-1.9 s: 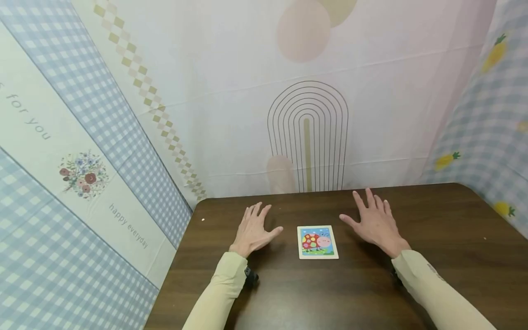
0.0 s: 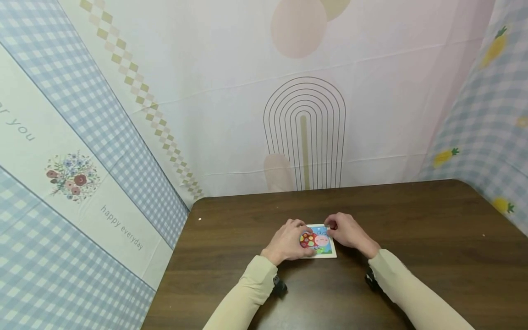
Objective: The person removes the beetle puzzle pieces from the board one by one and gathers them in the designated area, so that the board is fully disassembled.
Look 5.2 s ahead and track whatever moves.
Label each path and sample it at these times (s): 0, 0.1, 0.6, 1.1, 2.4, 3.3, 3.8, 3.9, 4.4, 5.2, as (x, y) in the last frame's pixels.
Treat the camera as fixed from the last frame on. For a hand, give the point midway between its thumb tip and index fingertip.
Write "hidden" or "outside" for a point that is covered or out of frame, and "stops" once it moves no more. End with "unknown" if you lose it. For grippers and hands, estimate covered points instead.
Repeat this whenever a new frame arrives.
blue sky corner puzzle piece: (322, 230) (322, 230) (322, 230) (322, 230) (321, 228) (322, 224) (324, 223) (326, 223) (339, 222) (363, 214)
right hand: (328, 229) (327, 230) (327, 229) (328, 229) (325, 230) (326, 225) (328, 224) (330, 225) (343, 223) (368, 214)

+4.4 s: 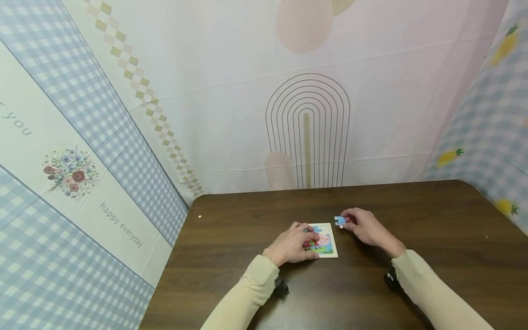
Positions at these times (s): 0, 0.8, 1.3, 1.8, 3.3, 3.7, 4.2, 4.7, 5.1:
blue sky corner puzzle piece: (340, 221) (365, 213) (375, 213) (380, 215) (383, 215) (382, 211) stops
right hand: (344, 222) (369, 214) (379, 213) (385, 215) (388, 216) (385, 211) (369, 214) (346, 228) (334, 234)

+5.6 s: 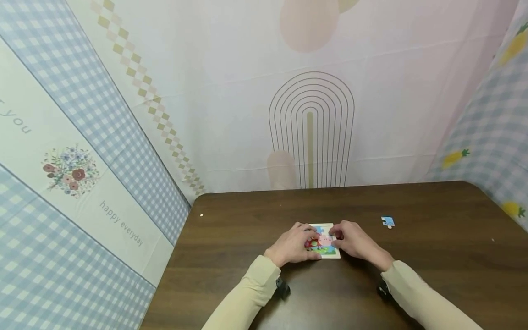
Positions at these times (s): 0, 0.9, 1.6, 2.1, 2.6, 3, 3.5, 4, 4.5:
right hand: (332, 240) (331, 240) (333, 235) (332, 233) (328, 233) (328, 232) (327, 229) (327, 234) (326, 236)

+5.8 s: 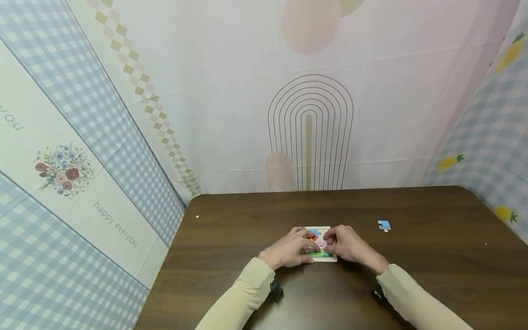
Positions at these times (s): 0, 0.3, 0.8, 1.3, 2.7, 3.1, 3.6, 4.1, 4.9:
pink beetle face puzzle piece: (323, 243) (326, 242) (335, 242) (350, 241) (385, 241) stops
left hand: (318, 255) (317, 250) (312, 245) (312, 246) (312, 247) (312, 247) (312, 245) (312, 244) (318, 244)
right hand: (326, 245) (329, 244) (340, 244) (356, 244) (391, 241) (396, 240) (395, 238) (394, 237) (373, 234)

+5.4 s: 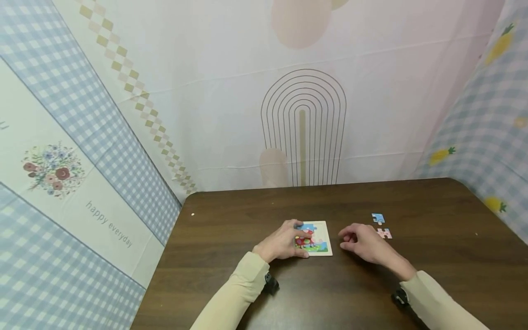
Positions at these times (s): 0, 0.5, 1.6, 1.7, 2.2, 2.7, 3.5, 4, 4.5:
right hand: (341, 242) (327, 245) (326, 247) stops

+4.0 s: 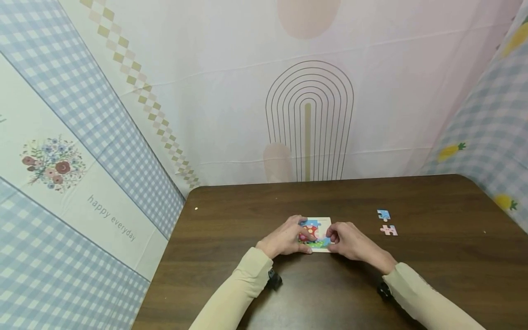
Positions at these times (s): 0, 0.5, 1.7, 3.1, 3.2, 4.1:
blue and green corner puzzle piece: (326, 242) (326, 244) (325, 240) (364, 244) (368, 244) (395, 247)
right hand: (328, 244) (327, 246) (328, 242) (368, 247) (372, 247) (399, 249)

